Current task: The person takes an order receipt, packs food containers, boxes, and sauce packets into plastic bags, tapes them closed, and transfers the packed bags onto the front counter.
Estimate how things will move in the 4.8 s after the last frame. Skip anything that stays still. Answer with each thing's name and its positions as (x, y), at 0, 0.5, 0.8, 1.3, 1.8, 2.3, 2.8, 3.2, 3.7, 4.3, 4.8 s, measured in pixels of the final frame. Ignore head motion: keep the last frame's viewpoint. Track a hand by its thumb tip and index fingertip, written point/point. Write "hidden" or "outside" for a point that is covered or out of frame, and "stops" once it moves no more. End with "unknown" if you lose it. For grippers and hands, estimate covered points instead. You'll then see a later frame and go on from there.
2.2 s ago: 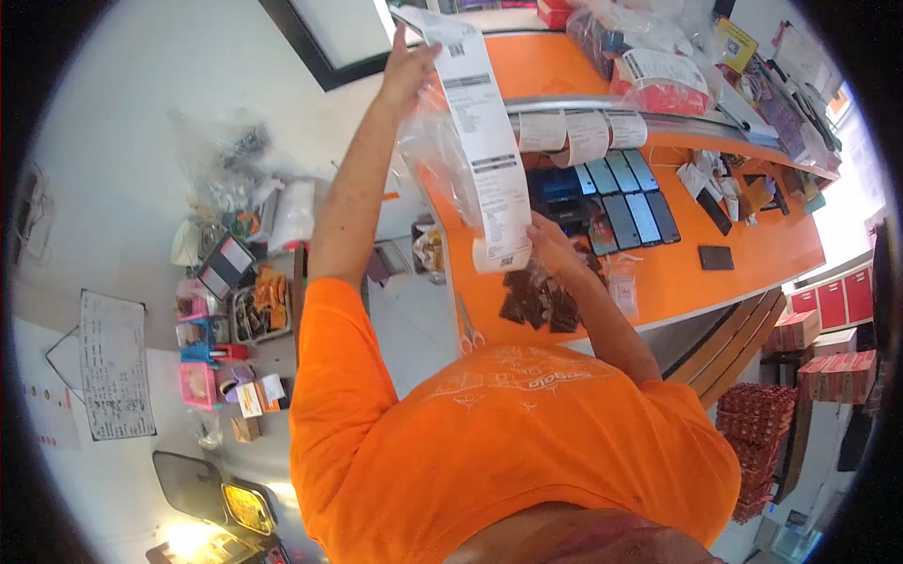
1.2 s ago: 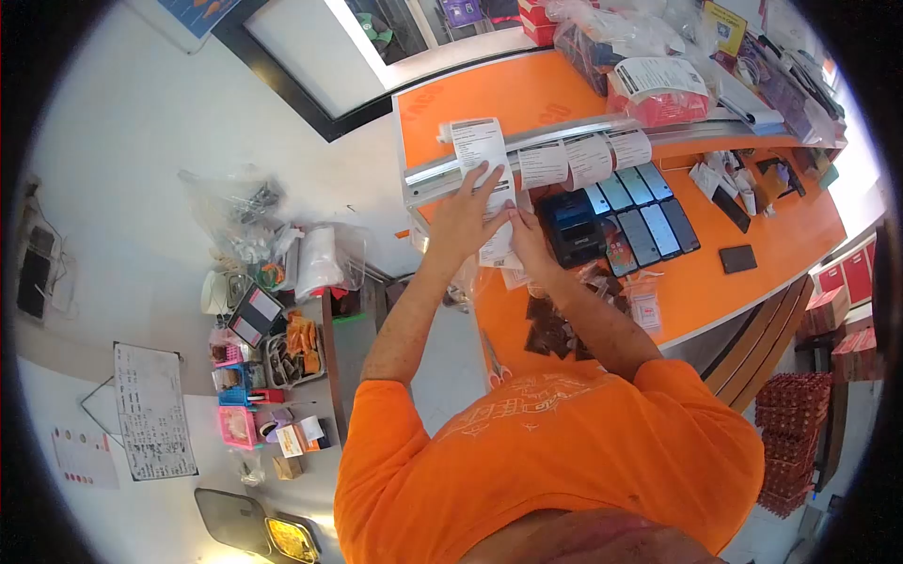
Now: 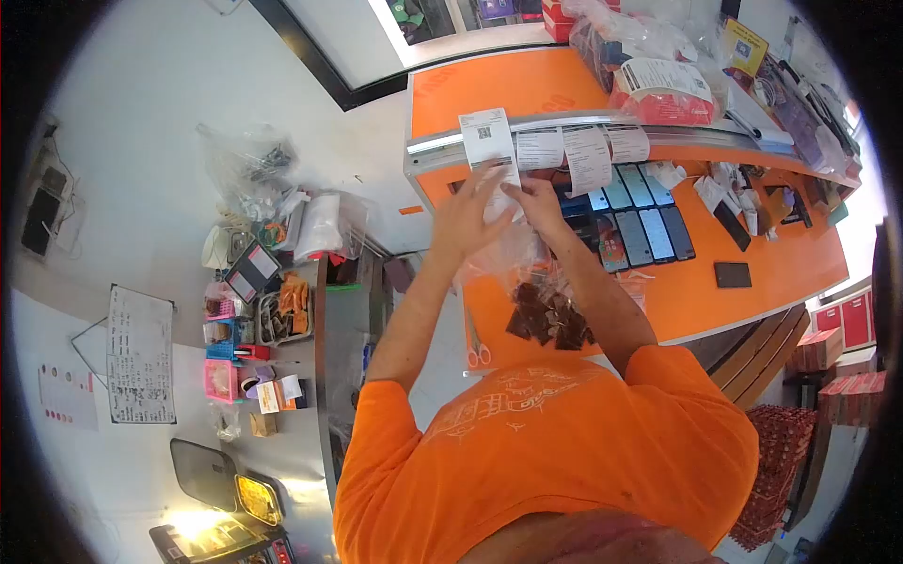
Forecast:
white order receipt: (488, 148) (487, 134) (489, 173) (640, 172) (693, 194) (677, 173) (676, 177) (679, 229) (648, 249) (264, 516) outside
clear plastic bag: (497, 254) (467, 275) (483, 279) (621, 242) (633, 263) (644, 259) (636, 251) (612, 198) (560, 337) outside outside
left hand: (508, 208)/(505, 175) (491, 176)/(493, 148) (498, 238)/(503, 224) (655, 166)/(655, 134) (679, 193)/(666, 190) (675, 156)/(676, 130) (687, 167)/(673, 137) (688, 165)/(671, 127) (534, 345)/(528, 336) (347, 559)/(350, 556) outside
right hand: (506, 185)/(502, 183) (491, 221)/(486, 217) (506, 206)/(502, 203) (650, 225)/(646, 227) (698, 185)/(686, 185) (673, 181)/(665, 187) (672, 187)/(665, 193) (694, 225)/(687, 228) (651, 260)/(662, 239) (273, 525)/(247, 509) outside

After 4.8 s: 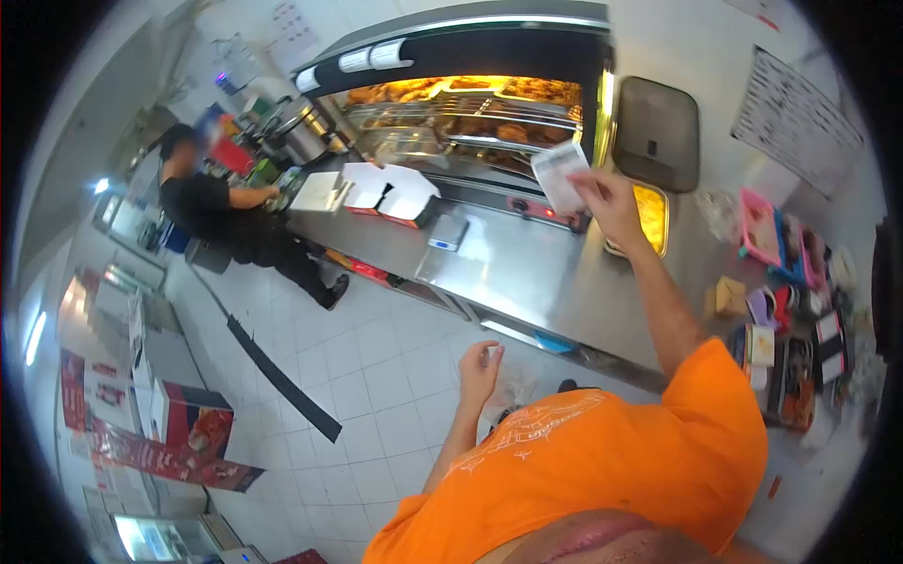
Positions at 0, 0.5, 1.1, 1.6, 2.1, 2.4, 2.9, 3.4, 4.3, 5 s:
white order receipt: (562, 176) (424, 55) (413, 49) stops
clear plastic bag: (511, 384) (406, 317) (395, 235) (469, 226) (652, 409) (662, 475) (765, 383) (752, 338) (706, 347) (713, 324)
left hand: (501, 349)/(496, 344) (380, 305)/(382, 307) (391, 231)/(395, 216) (438, 220)/(449, 204) (624, 365)/(625, 371) (665, 441)/(668, 438) (748, 372)/(762, 365) (739, 296)/(737, 297) (673, 327)/(673, 332) (690, 292)/(689, 300)
right hand: (579, 187)/(572, 178) (414, 51)/(418, 37) (403, 52)/(410, 33) (506, 209)/(508, 199) (664, 466)/(679, 469) (652, 520)/(681, 503) (753, 414)/(759, 406) (768, 373)/(787, 365) (717, 390)/(713, 387) (740, 295)/(758, 281)

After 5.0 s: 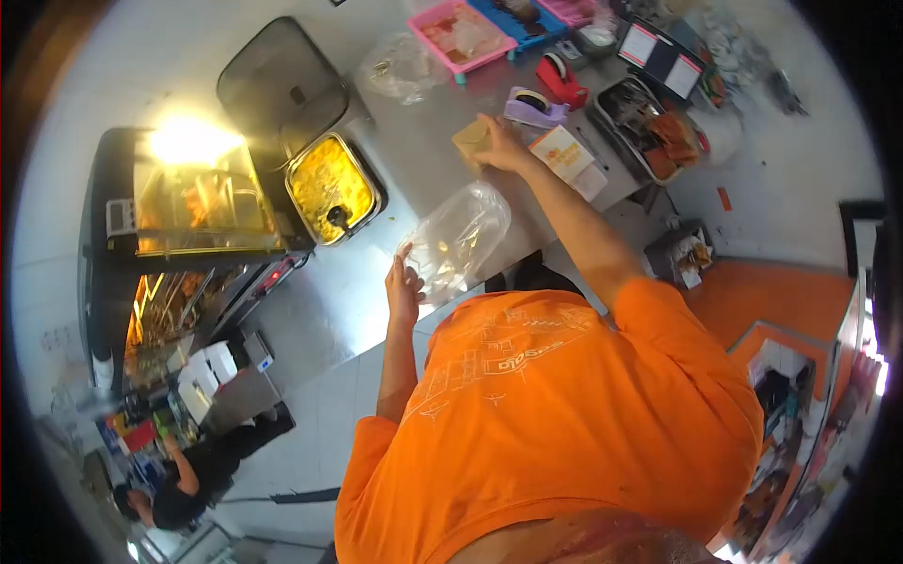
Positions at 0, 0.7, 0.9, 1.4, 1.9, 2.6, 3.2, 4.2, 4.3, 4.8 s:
clear plastic bag: (460, 237) (441, 215) (453, 241) (460, 226) (480, 212) (478, 209) (479, 209) (486, 210) (484, 211) (466, 228)
small brown paper box: (476, 142) (447, 262) (447, 225) (458, 217) (474, 219) stops
black plastic spoon: hidden hidden hidden hidden hidden (791, 47) hidden (556, 148) stops
left hand: (397, 255)/(412, 246) (402, 269)/(415, 252) (413, 276)/(423, 260) (426, 260)/(419, 257) (429, 246)/(431, 247) (427, 235)/(438, 233) (433, 237)/(437, 227) (457, 252)/(456, 245) (458, 251)/(454, 243) (433, 256)/(419, 251)
right hand: (469, 163)/(482, 117) (446, 262)/(417, 243) (440, 243)/(429, 207) (487, 224)/(467, 185) (804, 69)/(804, 68) (789, 52)/(795, 60) unknown

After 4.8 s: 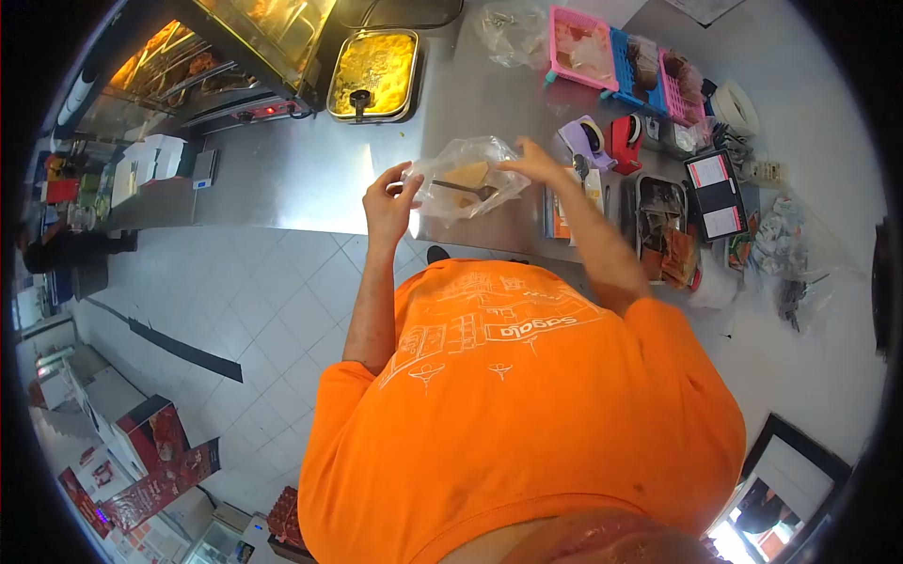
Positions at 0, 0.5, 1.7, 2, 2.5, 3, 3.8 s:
clear plastic bag: (463, 180) (472, 171) (446, 138) (517, 116) (490, 132) (494, 199) (508, 220)
small brown paper box: (463, 183) (463, 183) (520, 143) (540, 129) (491, 161) (497, 219) hidden
left hand: (421, 177)/(411, 167) (425, 149)/(413, 120) (500, 160)/(499, 134) (508, 67)/(527, 76) (508, 134)/(520, 125) (509, 193)/(496, 195) (492, 213)/(506, 200)
right hand: (508, 155)/(519, 135) (516, 117)/(517, 106) (458, 143)/(460, 121) (579, 181)/(575, 152) (644, 171)/(625, 174) (657, 119)/(654, 120) (521, 201)/(518, 203)

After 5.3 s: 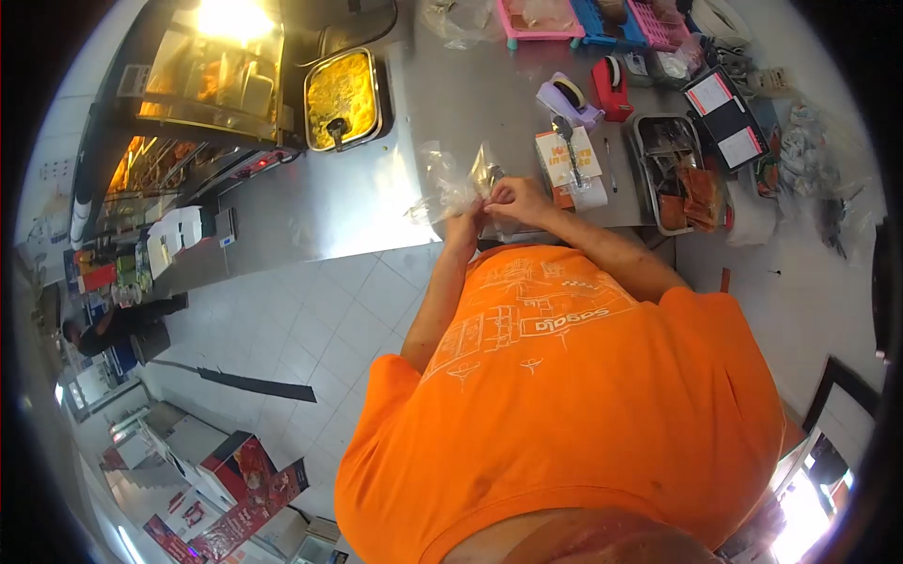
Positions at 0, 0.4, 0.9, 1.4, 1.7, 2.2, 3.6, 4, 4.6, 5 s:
clear plastic bag: (461, 188) (482, 192) (437, 158) stops
clear plastic bag: hidden hidden hidden (754, 222) (757, 229) (800, 234) (665, 229) (606, 226) (485, 276) (434, 286)
left hand: (478, 198)/(481, 197) (465, 195)/(467, 193) (457, 191)/(424, 188) (503, 227)/(477, 214) (543, 233)/(525, 214) (667, 170)/(663, 153) (662, 229)/(661, 222) (615, 244)/(609, 229) (450, 298)/(423, 305) (432, 302)/(449, 307)
right hand: (491, 202)/(493, 197) (483, 180)/(491, 174) (751, 169)/(748, 167) (747, 226)/(747, 232) (769, 231)/(762, 237) (822, 243)/(822, 239) (810, 140)/(819, 145) (622, 254)/(619, 243) (506, 293)/(520, 287) (456, 316)/(466, 308)

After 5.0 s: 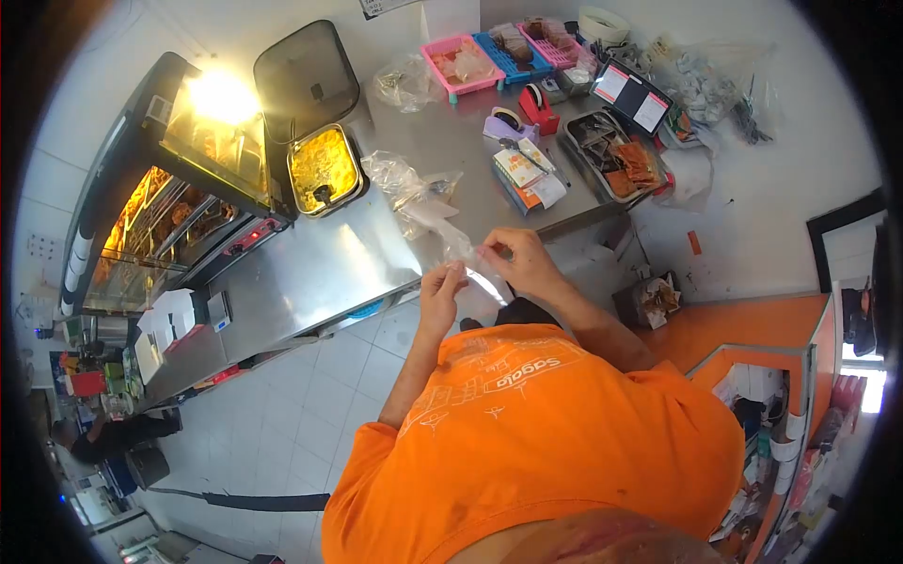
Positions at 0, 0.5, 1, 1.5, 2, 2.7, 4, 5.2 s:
clear plastic bag: (454, 243) (454, 263) (409, 252) (534, 199) (488, 121) (498, 120) (354, 211) (338, 220)
left hand: (454, 264)/(470, 268) (428, 272)/(438, 275) (406, 259)/(418, 268) (509, 245)/(490, 255) (466, 131)/(465, 139) (476, 121)/(477, 131) (307, 238)/(306, 228) (300, 240)/(290, 230)
right hand: (481, 253)/(487, 250) (492, 240)/(502, 242) (530, 243)/(529, 216) (575, 169)/(584, 179) (617, 106)/(623, 88) (614, 102)/(619, 86) (372, 173)/(368, 157) (323, 182)/(315, 172)

